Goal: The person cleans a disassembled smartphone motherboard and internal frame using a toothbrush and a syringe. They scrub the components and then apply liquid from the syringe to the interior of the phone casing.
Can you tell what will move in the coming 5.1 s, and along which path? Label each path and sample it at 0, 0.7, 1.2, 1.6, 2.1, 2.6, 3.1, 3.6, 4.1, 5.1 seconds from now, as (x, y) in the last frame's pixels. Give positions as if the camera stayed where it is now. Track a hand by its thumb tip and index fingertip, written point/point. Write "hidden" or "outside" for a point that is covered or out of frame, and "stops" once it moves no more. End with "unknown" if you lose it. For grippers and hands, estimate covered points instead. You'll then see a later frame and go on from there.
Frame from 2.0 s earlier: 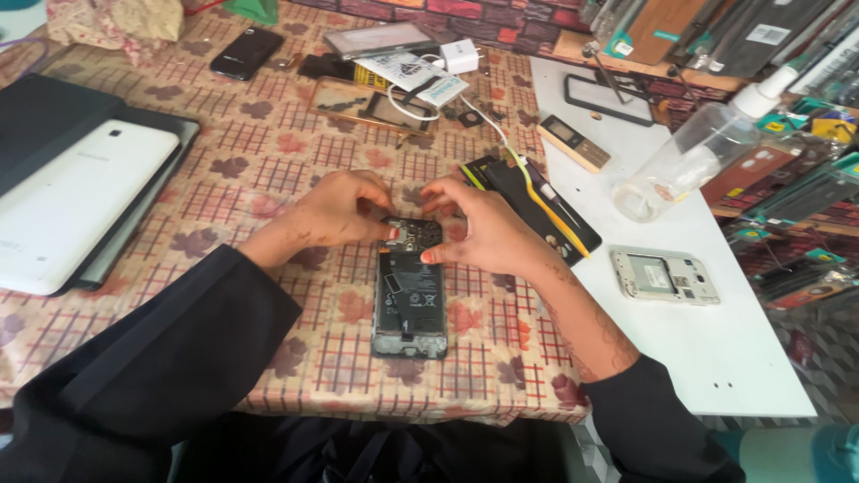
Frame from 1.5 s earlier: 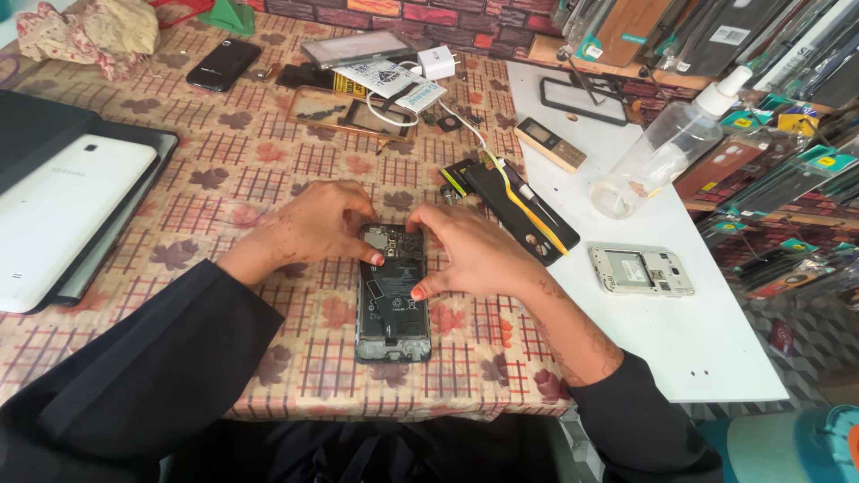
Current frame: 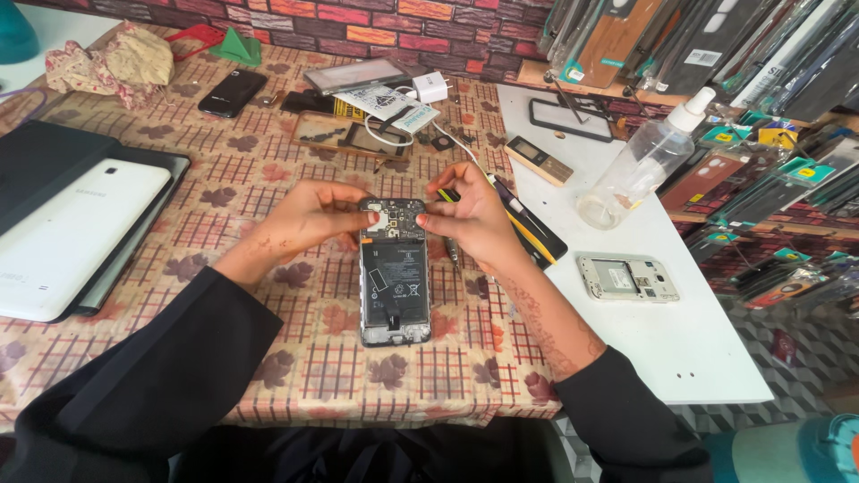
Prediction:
opened smartphone with exposed battery and motherboard: (393, 272) (392, 246) (395, 251) stops
left hand: (371, 221)/(376, 213) (351, 202)/(348, 176) (361, 245)/(369, 201) (360, 251)/(368, 209) (359, 250)/(366, 210) (356, 250)/(362, 210) stops
right hand: (425, 223)/(440, 185) (390, 241)/(390, 226) (403, 248)/(396, 228) (396, 252)/(393, 230) (393, 256)/(389, 239) (395, 248)/(387, 237) (391, 251)/(384, 236) (394, 259)/(390, 232) (391, 264)/(390, 235) (402, 262)/(384, 238)

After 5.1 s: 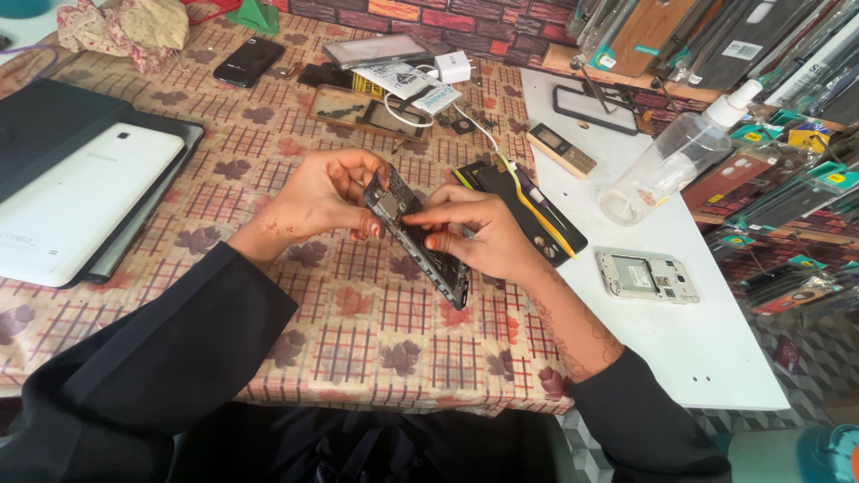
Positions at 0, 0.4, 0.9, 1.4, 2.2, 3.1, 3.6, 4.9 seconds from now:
opened smartphone with exposed battery and motherboard: (416, 237) (415, 238) (414, 240) (413, 241) (408, 237) (402, 226) (402, 226) (428, 231)
left hand: (381, 227)/(385, 185) (384, 225)/(390, 184) (384, 227)/(390, 185) (383, 228)/(389, 187) (380, 228)/(387, 190) (388, 217)/(403, 176) (393, 212)/(404, 173) (403, 220)/(409, 144)
right hand: (424, 246)/(408, 220) (423, 244)/(410, 207) (423, 245)/(408, 215) (424, 243)/(408, 220) (402, 260)/(409, 235) (393, 239)/(401, 223) (384, 240)/(394, 225) (411, 211)/(424, 158)

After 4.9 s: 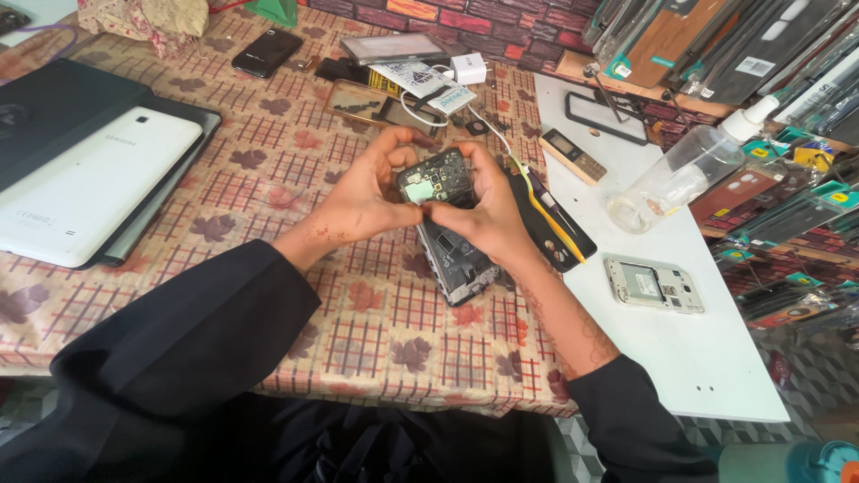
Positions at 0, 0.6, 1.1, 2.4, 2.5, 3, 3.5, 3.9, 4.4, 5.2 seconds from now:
opened smartphone with exposed battery and motherboard: (448, 228) (444, 236) (443, 242) (437, 270) stops
silver precision screwdriver: hidden hidden hidden (484, 216) (484, 216) (485, 169) (457, 183) (446, 191) (429, 214) (425, 215)
left hand: (421, 217)/(430, 140) (419, 203)/(417, 207) (426, 209)/(420, 211) (414, 218)/(408, 215) (409, 209)/(406, 202) (340, 199)/(346, 183) (344, 196)/(345, 184) (337, 220)/(340, 205) (366, 240)/(374, 224) (366, 241)/(378, 229)
right hand: (429, 208)/(443, 155) (436, 203)/(455, 149) (435, 206)/(449, 173) (476, 218)/(488, 187) (483, 211)/(489, 175) (493, 164)/(525, 130) (461, 180)/(492, 167) (459, 181)/(478, 168) (444, 199)/(460, 183) (435, 204)/(452, 185)

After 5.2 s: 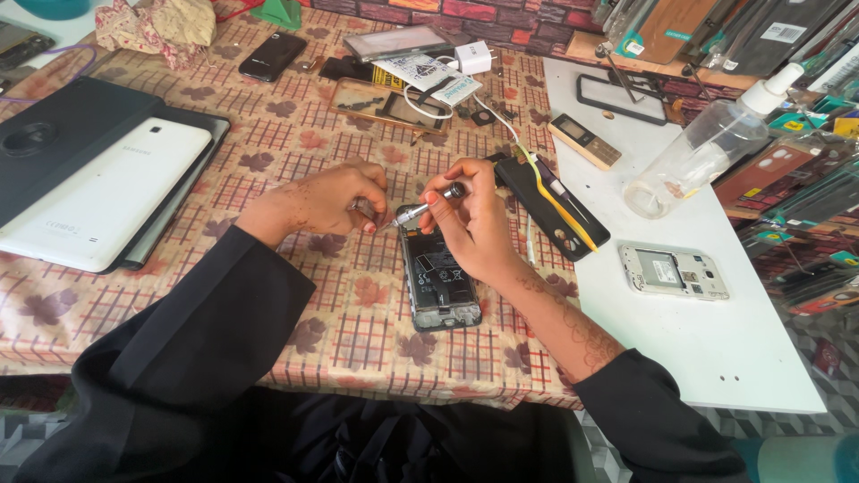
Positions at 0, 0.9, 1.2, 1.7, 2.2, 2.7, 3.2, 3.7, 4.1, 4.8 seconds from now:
silver precision screwdriver: (423, 208) (425, 207) (428, 206) (449, 207) stops
right hand: (431, 196)/(449, 176) (434, 195)/(452, 176) (434, 193)/(453, 175) (466, 188)/(479, 171) stops

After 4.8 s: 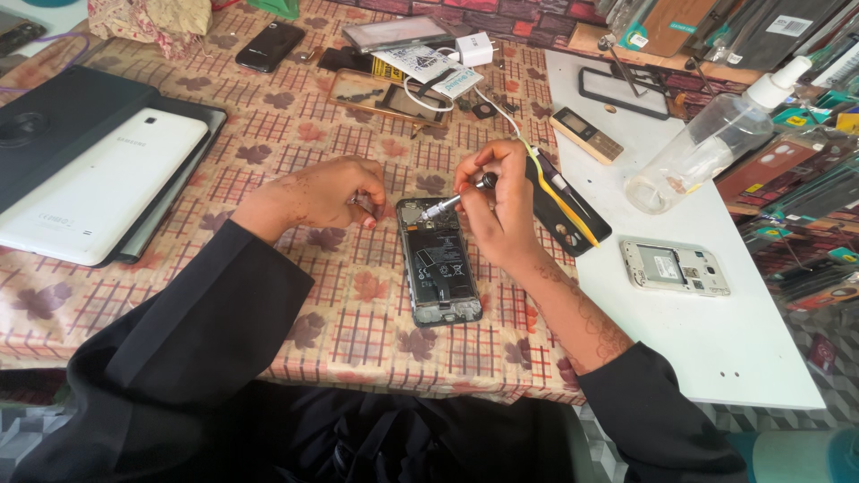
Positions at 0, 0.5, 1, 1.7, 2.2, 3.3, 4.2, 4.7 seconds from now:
silver precision screwdriver: (454, 200) (446, 206) (407, 203) (412, 186) (409, 183) (402, 195) (408, 191) (406, 182)
left hand: (372, 229)/(376, 213) (399, 213)/(392, 198) (400, 233)/(410, 211) (397, 230)/(407, 214) (398, 229)/(413, 210) (397, 226)/(402, 208) (396, 221)/(405, 207) (396, 230)/(406, 217)
right hand: (470, 181)/(483, 161) (463, 185)/(469, 170) (398, 179)/(409, 154) (400, 202)/(417, 138) (393, 212)/(413, 151) (394, 211)/(410, 156) (399, 220)/(422, 154) (400, 200)/(419, 134)

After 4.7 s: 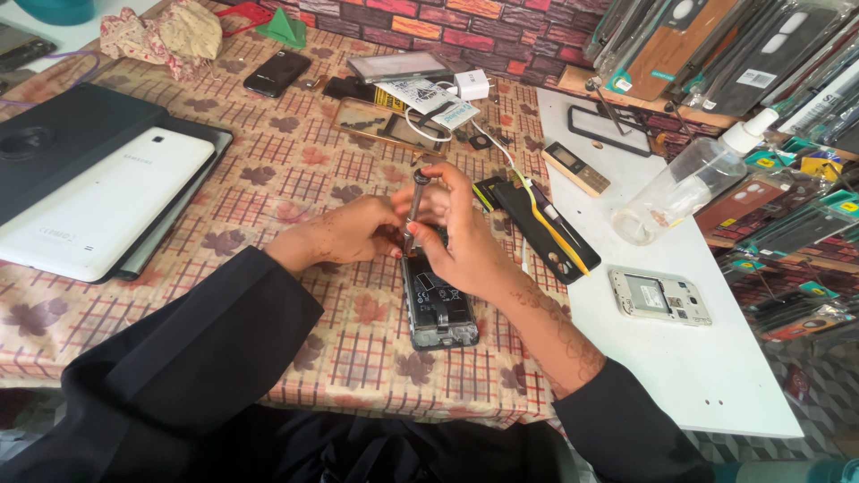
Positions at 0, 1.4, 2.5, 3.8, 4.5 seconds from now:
silver precision screwdriver: (413, 212) (413, 214) (425, 215) (463, 190) (462, 188)
left hand: (398, 256)/(408, 244) (396, 257)/(395, 239) (395, 261)/(393, 244) (412, 268)/(421, 241) (350, 229)/(356, 221)
right hand: (407, 229)/(428, 168) (406, 224)/(430, 177) (418, 214)/(440, 179) (454, 185)/(486, 151) (452, 186)/(482, 148)

